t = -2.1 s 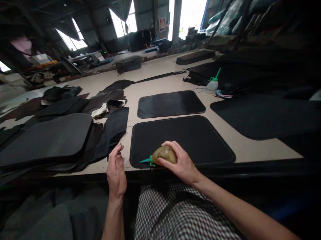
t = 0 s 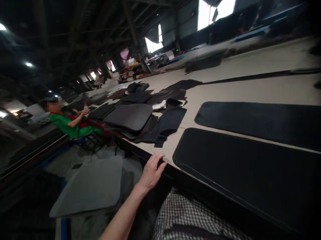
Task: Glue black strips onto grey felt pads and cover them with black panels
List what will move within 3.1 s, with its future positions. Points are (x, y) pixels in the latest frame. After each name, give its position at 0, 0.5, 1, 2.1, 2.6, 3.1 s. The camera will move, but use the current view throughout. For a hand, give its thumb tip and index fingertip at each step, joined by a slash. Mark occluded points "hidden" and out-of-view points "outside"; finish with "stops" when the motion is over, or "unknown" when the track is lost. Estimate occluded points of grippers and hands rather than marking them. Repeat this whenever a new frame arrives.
grey felt pad: (93, 185) (89, 185) (86, 185) (142, 183) (182, 193) (219, 205)
left hand: (164, 163)/(165, 156) (120, 182)/(115, 179) (121, 182)/(119, 174) (138, 177)/(142, 179) (162, 186)/(166, 185) (145, 164)/(144, 161)

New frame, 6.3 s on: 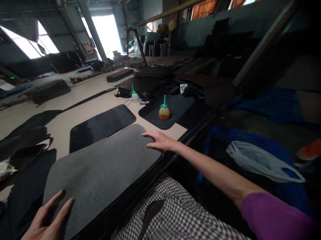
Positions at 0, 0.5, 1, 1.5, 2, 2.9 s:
grey felt pad: (101, 175) (113, 166) (116, 163) (117, 162) (116, 162) (118, 169)
left hand: (68, 201)/(58, 193) (73, 199)/(68, 190) (71, 202)/(70, 191) (74, 203)/(72, 192) (73, 202)/(71, 192) (102, 179)/(97, 164)
right hand: (148, 146)/(142, 136) (147, 147)/(141, 138) (150, 153)/(142, 153) (149, 153)/(142, 153) (149, 152)/(141, 153) (137, 149)/(134, 151)

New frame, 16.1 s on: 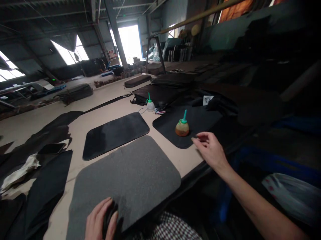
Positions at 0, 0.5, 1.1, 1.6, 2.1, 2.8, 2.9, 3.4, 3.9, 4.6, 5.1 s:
amber glue bottle with green nozzle: (182, 128) (181, 126) (114, 213) (97, 219) (90, 199) (73, 207) (77, 200) (77, 214) (71, 202) (83, 175) (87, 160)
left hand: (115, 216)/(112, 201) (111, 229)/(111, 212) (109, 224)/(110, 205) (82, 238)/(95, 219) (110, 226)/(105, 207) (113, 222)/(106, 191) (112, 222)/(106, 192) (113, 220)/(110, 194) (112, 222)/(106, 192) (111, 205)/(99, 184) unknown
right hand: (193, 139)/(198, 135) (175, 128)/(181, 122) (117, 232)/(112, 199) (101, 217)/(103, 199) (86, 199)/(93, 183) (69, 214)/(74, 194) (71, 205)/(80, 188) (68, 219)/(78, 202) (68, 211)/(70, 191) (79, 179)/(82, 168) (83, 163)/(87, 153)

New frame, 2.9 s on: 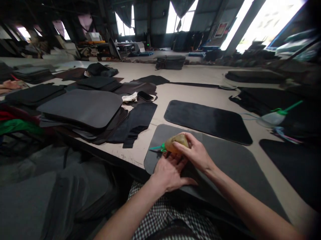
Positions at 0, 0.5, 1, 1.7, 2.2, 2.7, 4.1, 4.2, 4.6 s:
amber glue bottle with green nozzle: (176, 143) (173, 152) (175, 141) (183, 130) (189, 121) (213, 126) outside outside (242, 196)
left hand: (199, 184)/(191, 157) (198, 184)/(188, 161) (199, 184)/(191, 157) (194, 170)/(183, 146) unknown
right hand: (175, 144)/(177, 137) (171, 150)/(172, 145) (172, 145)/(175, 134) (179, 131)/(182, 124) (184, 122)/(188, 117) (205, 127)/(210, 122) outside unknown

